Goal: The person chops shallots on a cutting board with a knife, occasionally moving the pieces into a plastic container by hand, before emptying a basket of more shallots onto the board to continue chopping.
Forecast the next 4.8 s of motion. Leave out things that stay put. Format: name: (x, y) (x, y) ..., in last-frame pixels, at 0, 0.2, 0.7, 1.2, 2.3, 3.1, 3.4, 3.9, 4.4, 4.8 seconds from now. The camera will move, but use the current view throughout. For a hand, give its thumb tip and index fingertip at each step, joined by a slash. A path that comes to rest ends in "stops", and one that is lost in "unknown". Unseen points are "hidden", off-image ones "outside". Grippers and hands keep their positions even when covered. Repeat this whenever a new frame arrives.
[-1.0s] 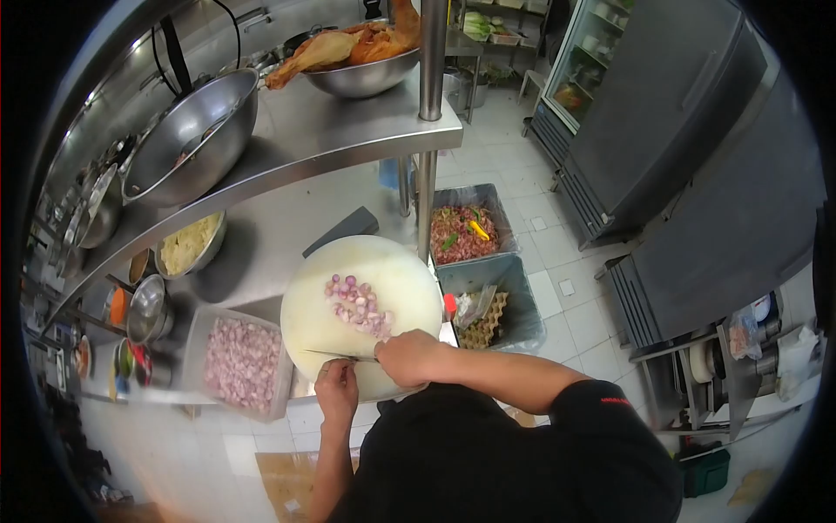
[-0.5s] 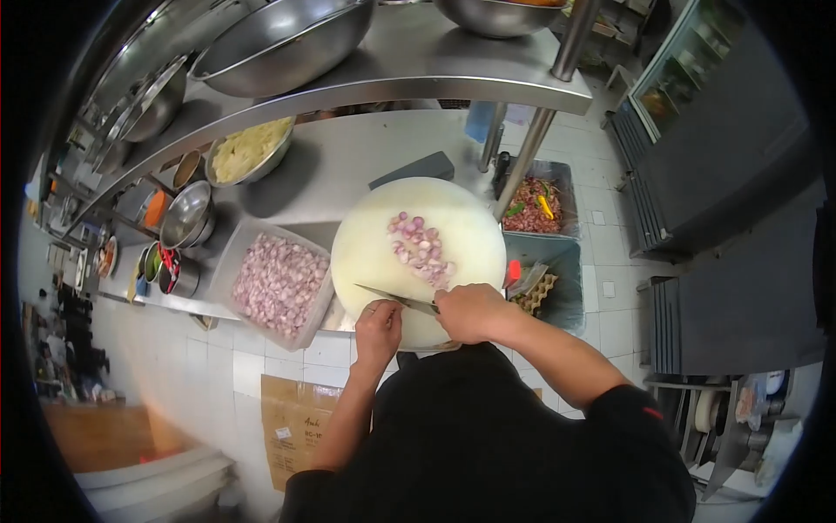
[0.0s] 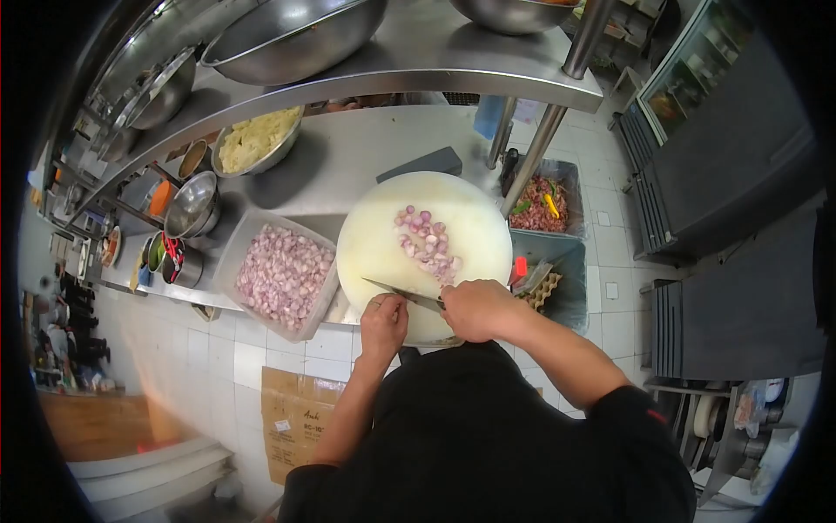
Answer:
kitchen knife: (418, 299) (421, 296) (432, 318) (430, 326) (421, 304) (423, 300) (425, 329) (437, 285) (424, 300) (422, 300)
small peeled shallot: hidden hidden hidden hidden hidden hidden (403, 228) (413, 300) stops
left hand: (401, 304)/(401, 302) (399, 301)/(399, 298) (403, 251)/(401, 247) (399, 254)/(402, 250) (405, 309)/(407, 305) (400, 303)/(399, 298) (401, 241)/(402, 234) (411, 301)/(410, 297) stops
right hand: (445, 316)/(458, 306) (450, 310)/(459, 305) (455, 325)/(472, 325) (457, 331)/(472, 326) (462, 324)/(465, 313) (450, 310)/(462, 306) (451, 335)/(467, 328) (472, 308)/(483, 302) (469, 318)/(467, 309) (464, 318)/(466, 308)

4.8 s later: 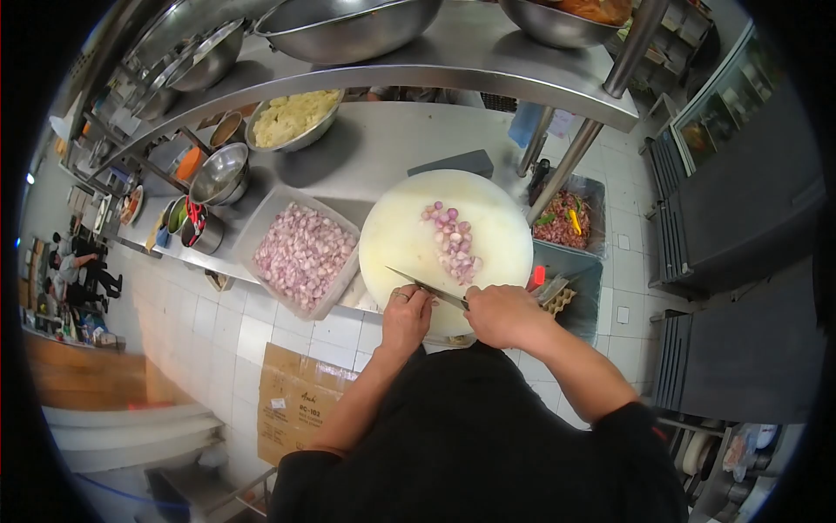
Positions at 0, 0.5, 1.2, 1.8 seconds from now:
left hand: (427, 299)/(428, 296) (420, 300)/(422, 297) (419, 301)/(420, 297) (411, 265)/(411, 256)

